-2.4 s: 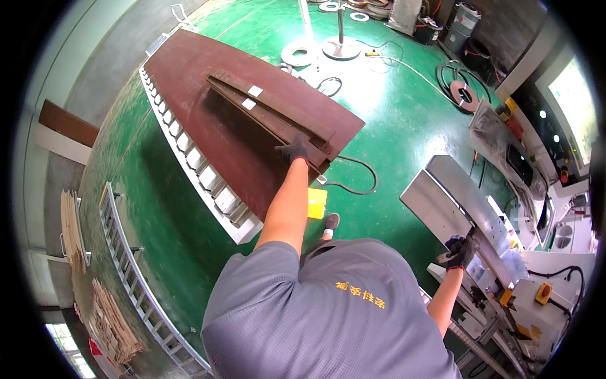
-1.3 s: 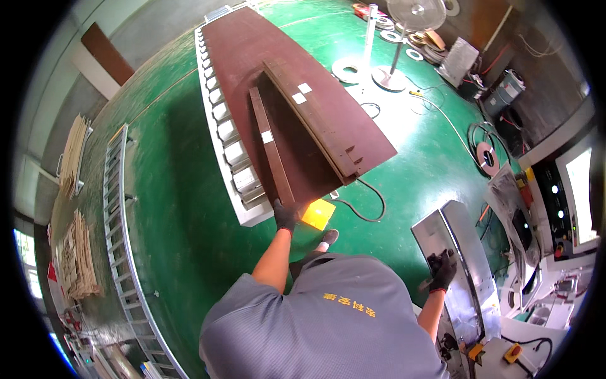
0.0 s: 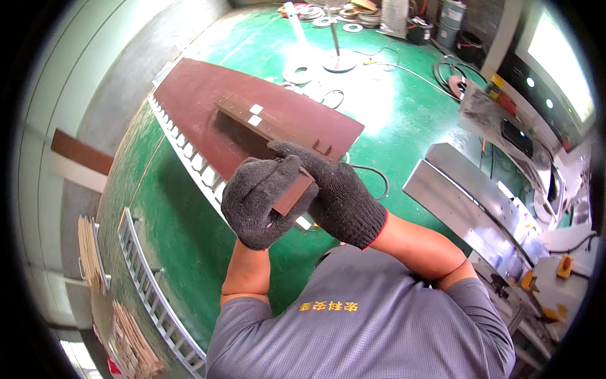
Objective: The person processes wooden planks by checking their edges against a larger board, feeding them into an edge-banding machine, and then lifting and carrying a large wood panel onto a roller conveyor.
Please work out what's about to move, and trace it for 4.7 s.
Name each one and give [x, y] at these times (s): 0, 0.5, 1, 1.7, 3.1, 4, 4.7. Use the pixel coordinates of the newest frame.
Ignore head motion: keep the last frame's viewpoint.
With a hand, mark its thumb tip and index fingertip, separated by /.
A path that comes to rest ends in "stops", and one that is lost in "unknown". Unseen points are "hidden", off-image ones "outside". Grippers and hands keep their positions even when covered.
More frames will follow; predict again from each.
narrow brown plank: [291, 192] [366, 193] [454, 201] [476, 219] hidden hidden hidden
narrow brown plank: hidden hidden hidden hidden [222, 191] [252, 180] [296, 189]
small metal scraper blade: [307, 174] [435, 245] hidden hidden [405, 222] [284, 169] [315, 172]
left hand: [314, 186]/[298, 166] [268, 177]/[273, 173] [353, 134]/[360, 135] [321, 145]/[314, 134] [257, 240]/[253, 230] [276, 168]/[254, 151] [312, 180]/[302, 162]
right hand: [295, 195]/[282, 147] [455, 201]/[446, 204] [458, 215]/[474, 210] [485, 240]/[491, 242] [389, 189]/[389, 176] [276, 180]/[252, 144] [302, 191]/[292, 149]

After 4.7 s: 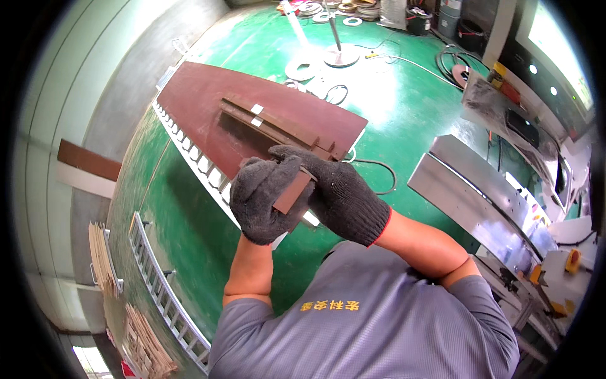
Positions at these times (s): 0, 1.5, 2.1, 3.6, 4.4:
narrow brown plank: [291, 192] [474, 207] [504, 225] hidden hidden
narrow brown plank: hidden [281, 130] [262, 125] [249, 178] [211, 205]
small metal scraper blade: [309, 174] [473, 252] hidden [433, 213] [266, 190]
left hand: [307, 182]/[294, 166] [328, 148]/[313, 138] [315, 132]/[285, 145] [295, 225]/[282, 215] [260, 192]/[234, 180]
right hand: [297, 194]/[284, 153] [490, 228]/[491, 230] [512, 236]/[508, 239] [424, 176]/[424, 166] [268, 198]/[234, 169]

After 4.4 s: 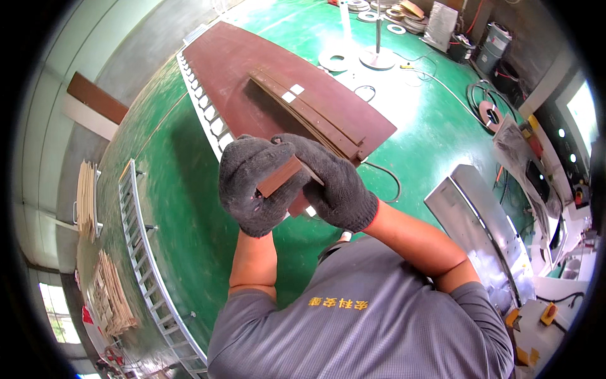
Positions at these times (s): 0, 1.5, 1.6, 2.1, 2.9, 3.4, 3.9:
narrow brown plank: [279, 176] [441, 223] [449, 223] [489, 248] [506, 274] hidden hidden
narrow brown plank: hidden hidden hidden hidden [288, 113] [274, 135] [232, 138]
small metal scraper blade: [312, 172] [458, 268] [452, 273] [462, 263] [450, 260] [441, 257] [333, 159]
left hand: [307, 173]/[286, 153] [323, 143]/[326, 138] [353, 147]/[355, 140] [390, 159]/[390, 145] [336, 140]/[310, 151] [316, 180]/[310, 179] [220, 171]/[187, 151]
right hand: [307, 181]/[285, 141] [486, 263]/[482, 260] [483, 263]/[479, 261] [494, 257]/[489, 263] [500, 270]/[495, 275] [455, 220]/[462, 213] [340, 171]/[327, 143]

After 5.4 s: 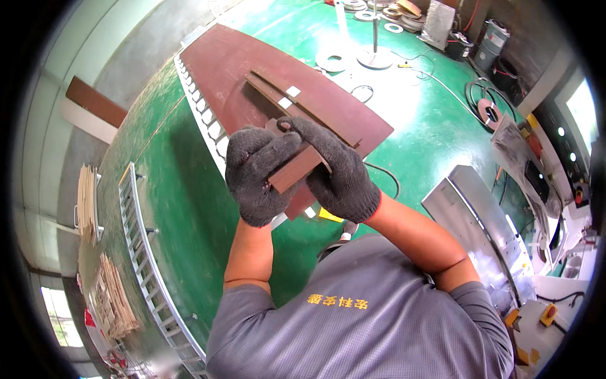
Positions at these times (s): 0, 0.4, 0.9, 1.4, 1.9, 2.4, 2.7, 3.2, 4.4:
narrow brown plank: [294, 169] [311, 177] [331, 182] [338, 188] [355, 176] [414, 210] [465, 228] [470, 241] hidden
small metal scraper blade: [324, 163] [343, 169] [357, 170] [367, 177] [429, 228] [457, 284] [438, 265] hidden [425, 241]
left hand: [310, 160]/[290, 141] [327, 168]/[325, 141] [341, 170]/[344, 149] [351, 176]/[358, 155] [277, 158]/[288, 154] [323, 141]/[323, 139] [393, 145]/[397, 146] [335, 147]/[322, 135] [287, 190]/[265, 175]
right hand: [308, 167]/[293, 125] [327, 180]/[318, 133] [342, 188]/[337, 136] [362, 186]/[350, 145] [405, 229]/[411, 205] [482, 273]/[482, 269] [467, 245]/[475, 254] [490, 272]/[487, 275] [426, 202]/[430, 188]

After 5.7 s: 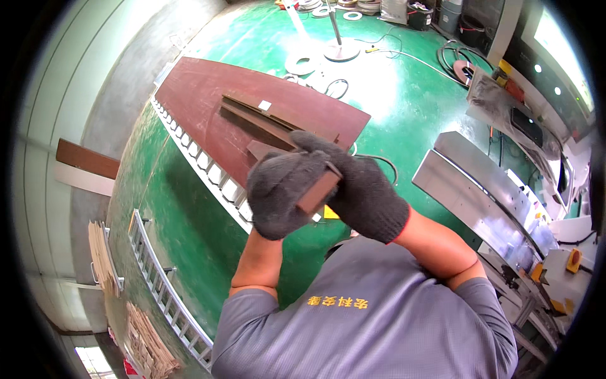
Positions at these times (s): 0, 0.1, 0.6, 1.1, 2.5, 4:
narrow brown plank: [315, 189] [320, 177] [408, 202] [480, 199] hidden hidden
narrow brown plank: hidden hidden hidden hidden [266, 142] [275, 194]
small metal scraper blade: [334, 171] [369, 176] [467, 259] [454, 228] [451, 242] [304, 181]
left hand: [334, 187]/[329, 166] [321, 169]/[304, 137] [291, 160]/[299, 157] [389, 141]/[397, 146] [307, 173]/[310, 174] [299, 181]/[279, 165]
right hand: [319, 190]/[307, 142] [356, 202]/[350, 159] [495, 235]/[489, 236] [482, 209]/[490, 219] [467, 205]/[468, 204] [289, 189]/[270, 156]

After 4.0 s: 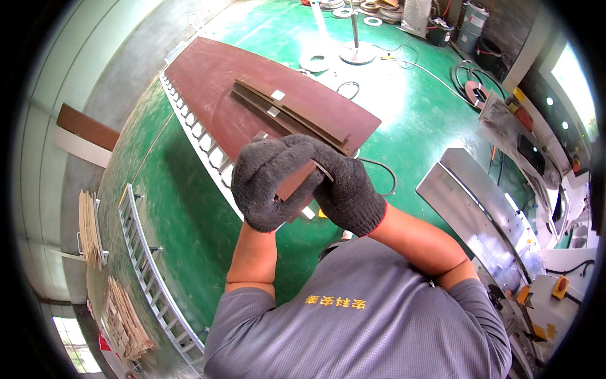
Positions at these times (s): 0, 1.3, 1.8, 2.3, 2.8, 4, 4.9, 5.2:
narrow brown plank: [294, 181] [424, 195] [465, 206] [477, 226] [503, 256] hidden hidden hidden
narrow brown plank: hidden hidden hidden hidden [284, 123] [215, 156] [293, 170] [303, 177]
small metal scraper blade: [324, 171] [469, 262] [443, 252] [469, 266] hidden [310, 158] [323, 164] [328, 162]
left hand: [319, 171]/[305, 151] [298, 113]/[306, 112] [383, 127]/[384, 123] [363, 132]/[351, 120] [318, 137]/[315, 151] [213, 198]/[190, 178] [314, 162]/[303, 143] [321, 167]/[312, 150]
right hand: [306, 179]/[293, 142] [509, 268]/[502, 253] [473, 226]/[475, 225] [487, 248]/[486, 251] [504, 257]/[496, 256] [318, 172]/[297, 144] [305, 172]/[293, 133] [308, 174]/[299, 133]

